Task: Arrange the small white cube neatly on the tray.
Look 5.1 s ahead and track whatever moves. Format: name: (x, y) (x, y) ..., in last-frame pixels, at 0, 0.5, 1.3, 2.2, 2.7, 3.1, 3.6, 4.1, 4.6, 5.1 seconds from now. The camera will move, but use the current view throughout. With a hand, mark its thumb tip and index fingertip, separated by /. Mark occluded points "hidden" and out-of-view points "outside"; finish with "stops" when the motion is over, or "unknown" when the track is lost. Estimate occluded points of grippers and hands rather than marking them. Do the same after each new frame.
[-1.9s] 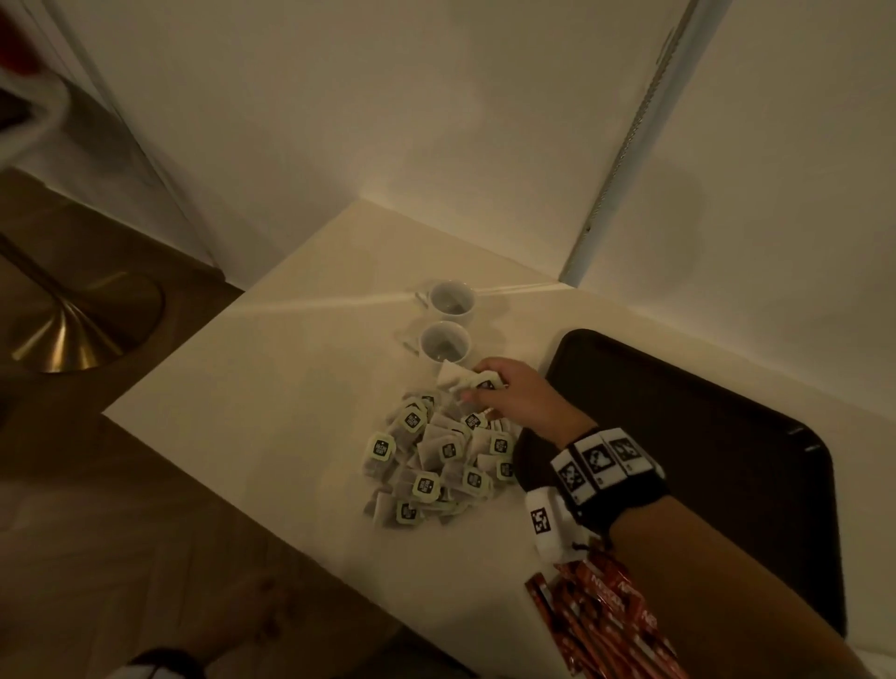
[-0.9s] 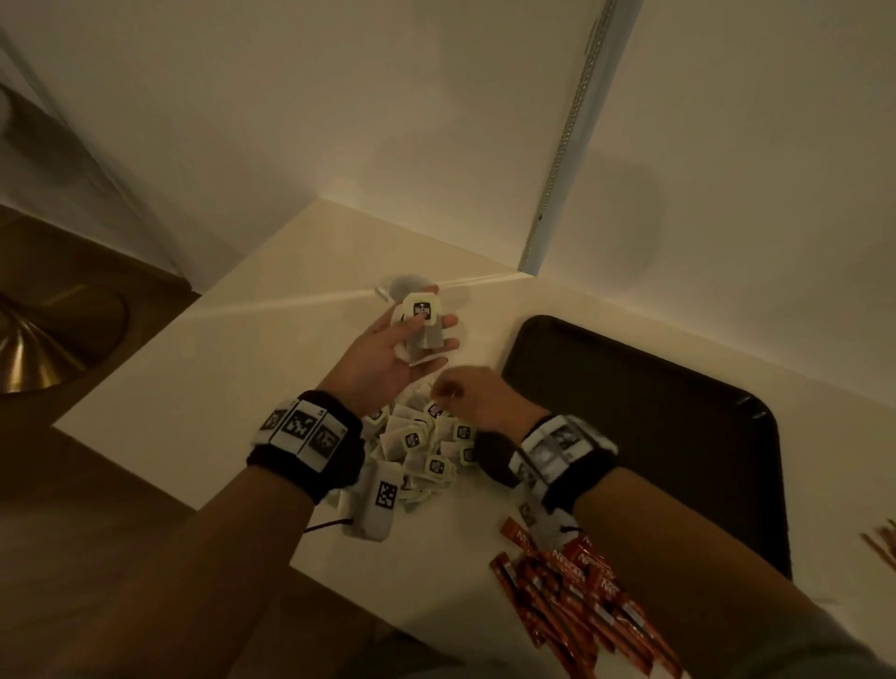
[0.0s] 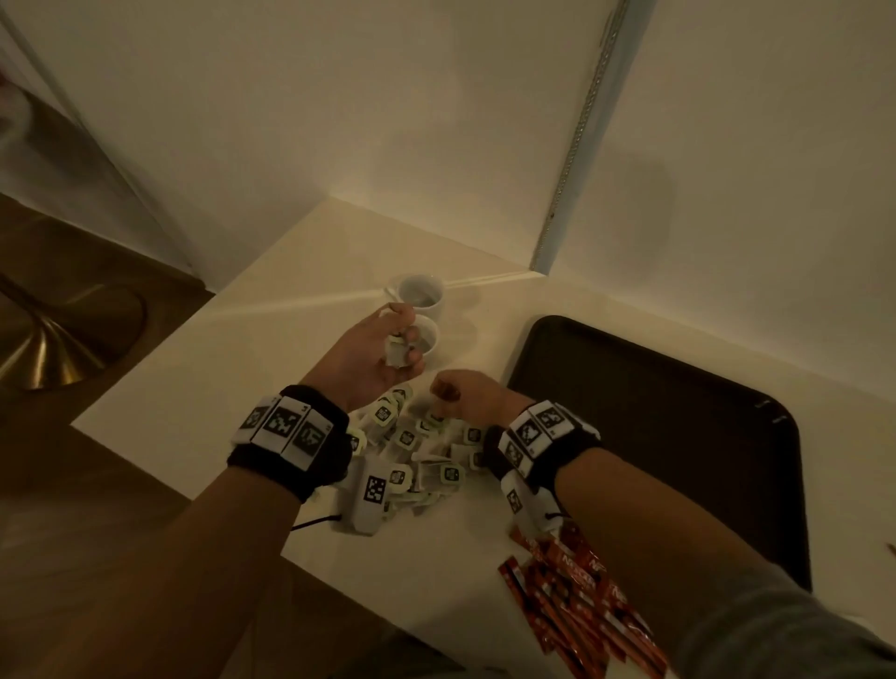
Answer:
white tea bag with green tag: hidden (443, 366) (591, 281) (592, 284) (590, 279) (587, 270) (585, 268) (560, 346) (558, 325) (560, 327)
white tea bag with green tag: (398, 347) (394, 327) (555, 312) (555, 307) (551, 303) (554, 300) (554, 296) (503, 280) (496, 284) (524, 286)
left hand: (414, 315)/(408, 319) (428, 322)/(427, 324) (597, 312)/(593, 298) (593, 316)/(592, 304) (593, 314)/(588, 299) (597, 304)/(589, 289) (594, 300)/(586, 286) (501, 244)/(525, 262) (469, 245)/(520, 270) (499, 244)/(554, 271)
right hand: (434, 411)/(433, 396) (453, 365)/(445, 364) (597, 258)/(603, 253) (587, 273)/(597, 264) (586, 261)/(598, 259) (591, 252)/(590, 249) (588, 251)/(586, 245) (566, 336)/(564, 331) (573, 314)/(569, 313) (541, 255)/(540, 246)

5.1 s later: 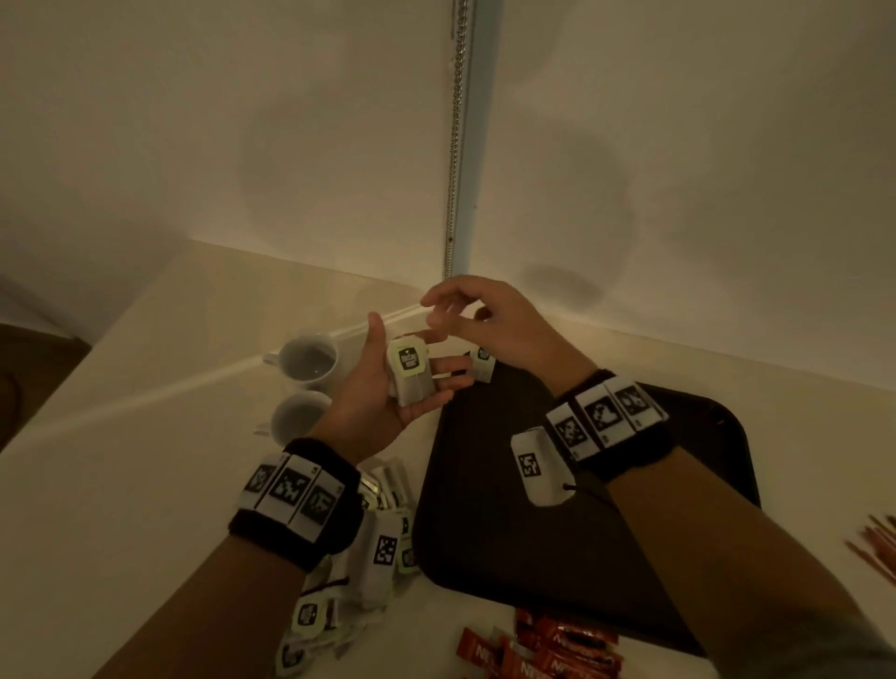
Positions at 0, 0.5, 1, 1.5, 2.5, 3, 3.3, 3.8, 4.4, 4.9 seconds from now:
white tea bag with green tag: (410, 370) (472, 329) (490, 309) (479, 301) (508, 310) (511, 371) stops
white tea bag with green tag: hidden (431, 356) (433, 346) (439, 342) (423, 348) (416, 338) (414, 341) (430, 335) (492, 266) (493, 277)
left hand: (372, 313)/(449, 333) (471, 344)/(482, 330) (478, 332)/(483, 321) (480, 328)/(482, 318) (437, 329)/(447, 321) (412, 317)/(429, 316) (397, 314)/(433, 315) (393, 297)/(449, 306) (512, 296)/(518, 270) (516, 301)/(529, 281)
right hand: (429, 317)/(426, 304) (468, 301)/(475, 293) (462, 287)/(484, 276) (472, 288)/(491, 282) (520, 292)/(510, 295) (526, 365)/(525, 362) (523, 357)/(524, 358) (505, 312)/(506, 314) (491, 229)/(490, 225) (492, 248)/(500, 242)

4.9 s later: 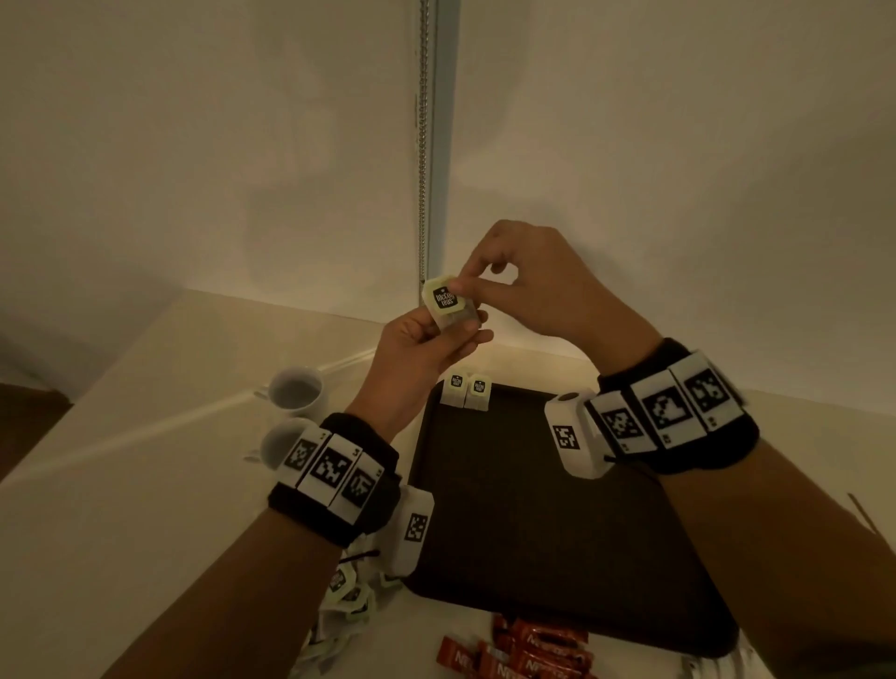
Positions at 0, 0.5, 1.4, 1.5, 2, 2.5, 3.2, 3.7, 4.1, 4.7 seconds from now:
white tea bag with green tag: (449, 304) (458, 312) (476, 322) (478, 321) (477, 310) (485, 311) (494, 321) (505, 413) (501, 395) (500, 398)
left hand: (470, 323)/(479, 306) (486, 334)/(483, 310) (496, 336)/(502, 315) (488, 334)/(497, 303) (494, 317)/(499, 300) (493, 315)/(496, 306) (502, 356)/(485, 311) (338, 561)/(350, 548) (247, 636)/(265, 630) (246, 678)/(264, 659)
right hand: (446, 281)/(453, 277) (454, 276)/(450, 283) (453, 289)/(458, 287) (455, 289)/(460, 285) (464, 278)/(468, 275) (475, 283)/(481, 283) (493, 291)/(495, 292) (516, 399)/(514, 398) (512, 381)/(510, 378) (415, 439)/(412, 433)

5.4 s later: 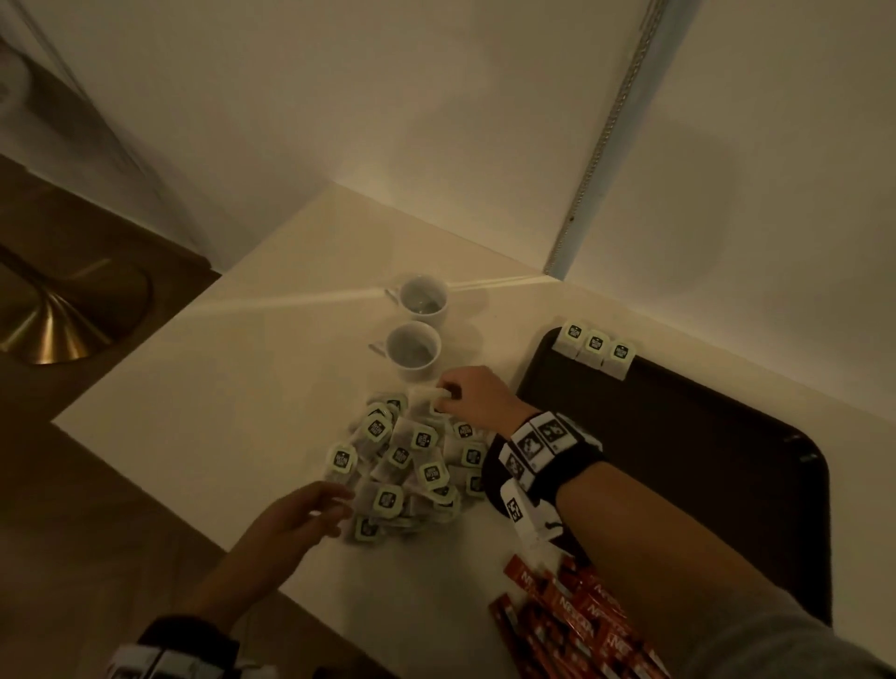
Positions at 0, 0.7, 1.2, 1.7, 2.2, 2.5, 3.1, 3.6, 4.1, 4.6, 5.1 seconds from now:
white tea bag with green tag: hidden hidden (430, 396) (540, 285) (603, 273) (593, 265) (597, 259) (608, 257) (617, 263) (568, 367) (568, 348)
white tea bag with green tag: (427, 402) (391, 353) (372, 334) (480, 306) (522, 286) (521, 281) (532, 278) (542, 284) (542, 292) (503, 302) (502, 298)
left hand: (342, 515)/(362, 501) (410, 353)/(428, 346) (390, 328)/(402, 310) (528, 312)/(526, 316) (576, 291)/(578, 277) (577, 292)/(581, 275) (590, 291)/(594, 269) (609, 298)/(604, 273) (593, 293)/(597, 283) (494, 246)/(538, 280) (471, 240)/(537, 277)
right hand: (436, 404)/(444, 404) (420, 426)/(428, 414) (418, 413)/(419, 398) (526, 261)/(532, 254) (583, 242)/(585, 246) (577, 242)/(585, 235) (571, 244)/(578, 240) (580, 244)/(591, 251) (617, 234)/(614, 234) (578, 358)/(577, 354) (585, 337)/(582, 337)

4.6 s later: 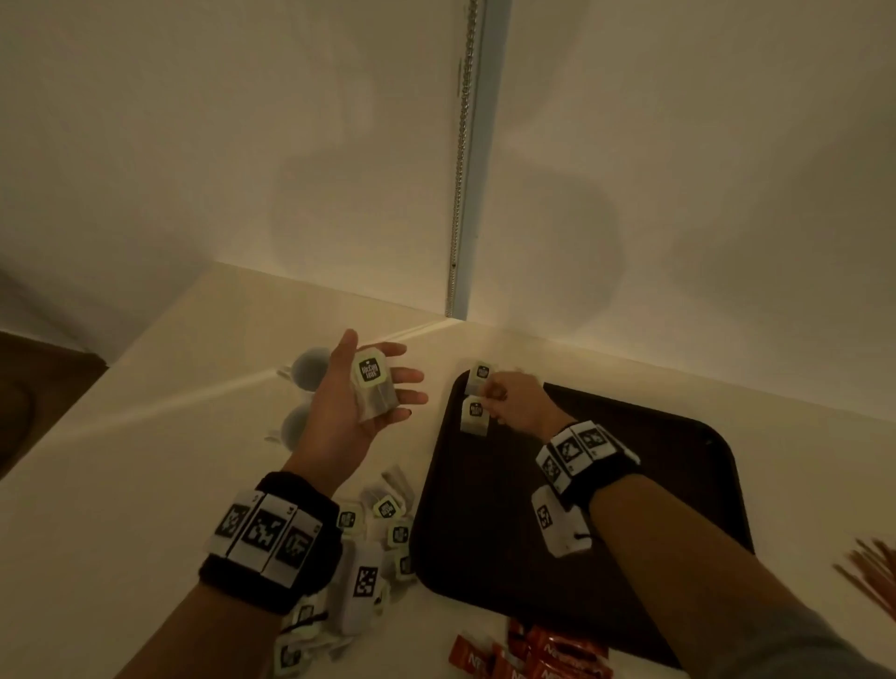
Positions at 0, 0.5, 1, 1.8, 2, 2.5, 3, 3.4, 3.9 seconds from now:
white tea bag with green tag: (475, 416) (476, 392) stops
white tea bag with green tag: (372, 382) (379, 371) (422, 367) (444, 323) (445, 331) (459, 320) (494, 331) (505, 411) (500, 396)
white tea bag with green tag: hidden hidden hidden (414, 356) (407, 350) (410, 354) (415, 379) (410, 370) (409, 366)
left hand: (349, 329)/(407, 350) (332, 321)/(411, 343) (382, 315)/(457, 335) (463, 343)/(471, 328) (463, 329)/(470, 324) (473, 342)/(467, 325) (408, 316)/(448, 332) (377, 312)/(441, 330) (373, 313)/(438, 330)
right hand: (484, 402)/(484, 398) (491, 376)/(490, 376) (416, 346)/(424, 338) (421, 293)/(424, 287) (422, 304)/(425, 298) (453, 286)/(456, 282) (502, 303)/(502, 303) (515, 395)/(514, 397) (511, 381)/(514, 380)

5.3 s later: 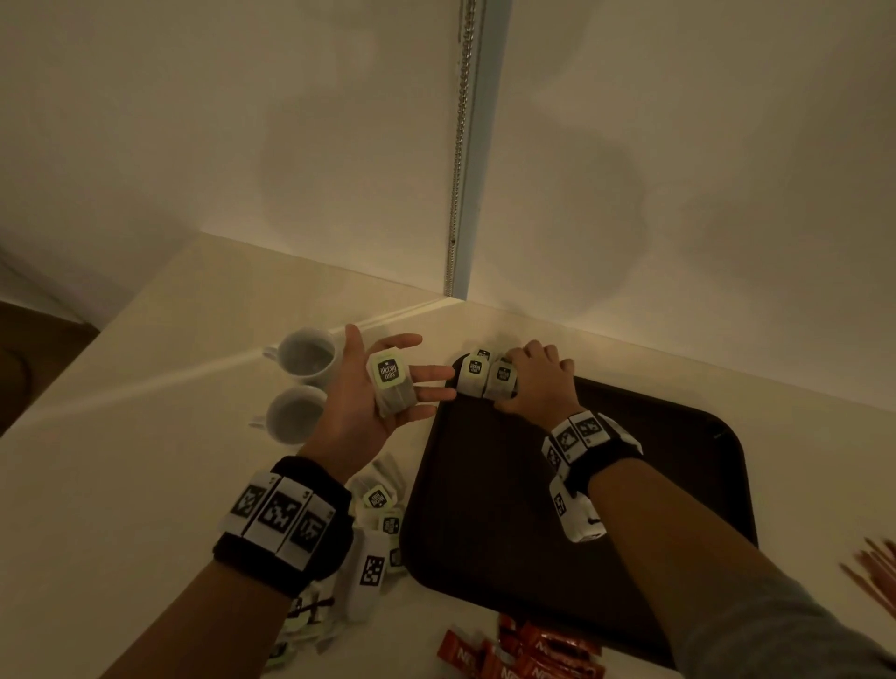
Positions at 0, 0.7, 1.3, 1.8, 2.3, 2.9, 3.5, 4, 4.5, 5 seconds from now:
white tea bag with green tag: (392, 381) (430, 350) (463, 316) (467, 317) (521, 352) (530, 394) (524, 398) stops
left hand: (351, 323)/(424, 342) (389, 273)/(467, 279) (483, 325)/(496, 300) (489, 330)/(494, 307) (458, 421)/(467, 399) (275, 642)/(288, 629) (250, 678)/(265, 665) outside outside (284, 527)/(292, 498)
right hand: (494, 405)/(509, 358) (430, 318)/(431, 306) (442, 279)/(446, 279) (462, 277)/(462, 277) (526, 323)/(524, 326) (546, 381)/(546, 379) (468, 401)/(469, 389) (395, 569)/(353, 488) (360, 516)/(351, 471) (340, 505)/(336, 483)

